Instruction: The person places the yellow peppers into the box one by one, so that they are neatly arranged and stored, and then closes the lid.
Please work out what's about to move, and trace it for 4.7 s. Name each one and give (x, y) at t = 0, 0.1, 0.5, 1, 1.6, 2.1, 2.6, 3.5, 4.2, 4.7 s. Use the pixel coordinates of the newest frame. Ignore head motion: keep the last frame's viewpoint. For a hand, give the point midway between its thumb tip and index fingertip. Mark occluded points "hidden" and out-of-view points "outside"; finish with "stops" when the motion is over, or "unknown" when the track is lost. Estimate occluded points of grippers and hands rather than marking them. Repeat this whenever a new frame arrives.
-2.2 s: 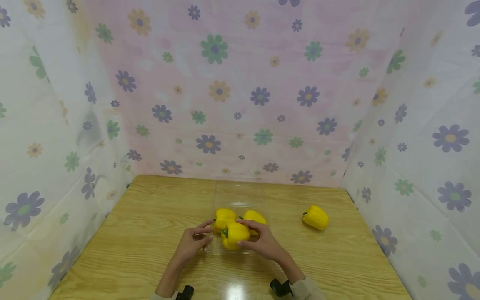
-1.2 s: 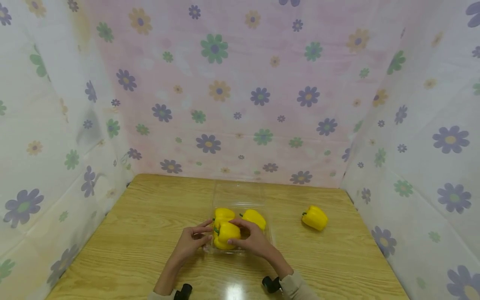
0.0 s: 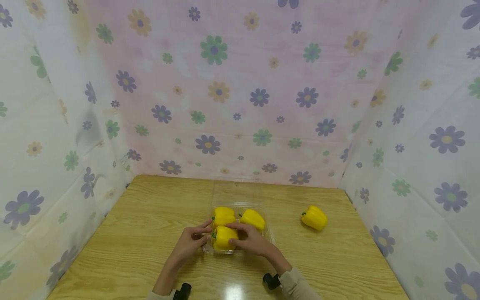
right hand: (230, 234) (230, 234) (229, 235) (228, 236) (236, 232) (261, 222) (284, 220) (313, 214) (324, 213) (320, 214)

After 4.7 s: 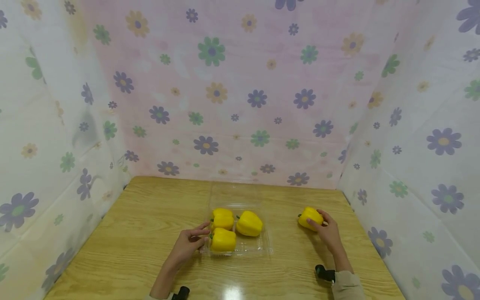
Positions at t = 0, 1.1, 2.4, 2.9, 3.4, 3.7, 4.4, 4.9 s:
yellow bell pepper: (311, 219) (308, 221) (290, 222) (284, 218) (269, 223) (260, 229) (252, 235) (250, 238)
right hand: (318, 215) (314, 220) (296, 220) (290, 217) (276, 223) (267, 230) (256, 233) (252, 236)

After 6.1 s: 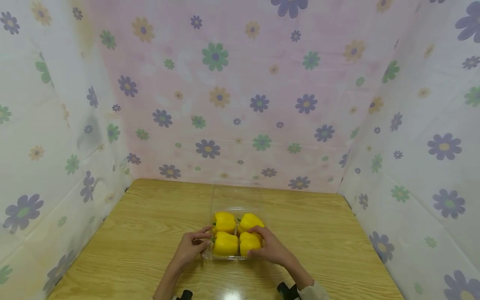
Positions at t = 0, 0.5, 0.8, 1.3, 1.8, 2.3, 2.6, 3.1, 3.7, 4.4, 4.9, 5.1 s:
right hand: (251, 244) (253, 244) (252, 244) (254, 240) (253, 240) (257, 240) (267, 230) (276, 216) (272, 208) (270, 205) stops

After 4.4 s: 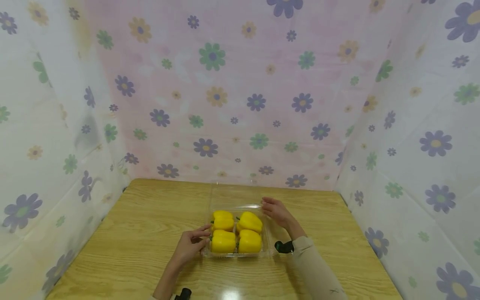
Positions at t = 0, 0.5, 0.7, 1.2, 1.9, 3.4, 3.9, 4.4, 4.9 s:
left hand: (215, 239) (215, 239) (215, 239) (215, 239) (215, 237) (214, 234) (214, 234) (206, 224) (204, 223)
right hand: (268, 203) (268, 199) (268, 200) (269, 191) (271, 192) (272, 203) (274, 208) (274, 213) (273, 222)

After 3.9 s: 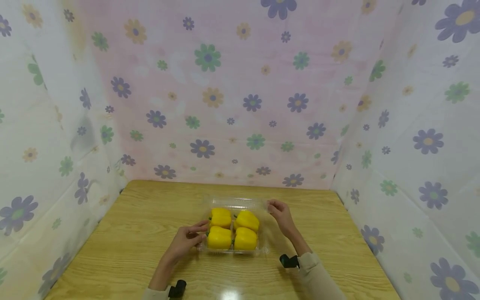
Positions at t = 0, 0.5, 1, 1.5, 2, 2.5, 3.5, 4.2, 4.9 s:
left hand: (211, 234) (204, 225) (202, 223) (203, 230) (205, 238) stops
right hand: (271, 208) (271, 212) (271, 221) (269, 229) (268, 236) stops

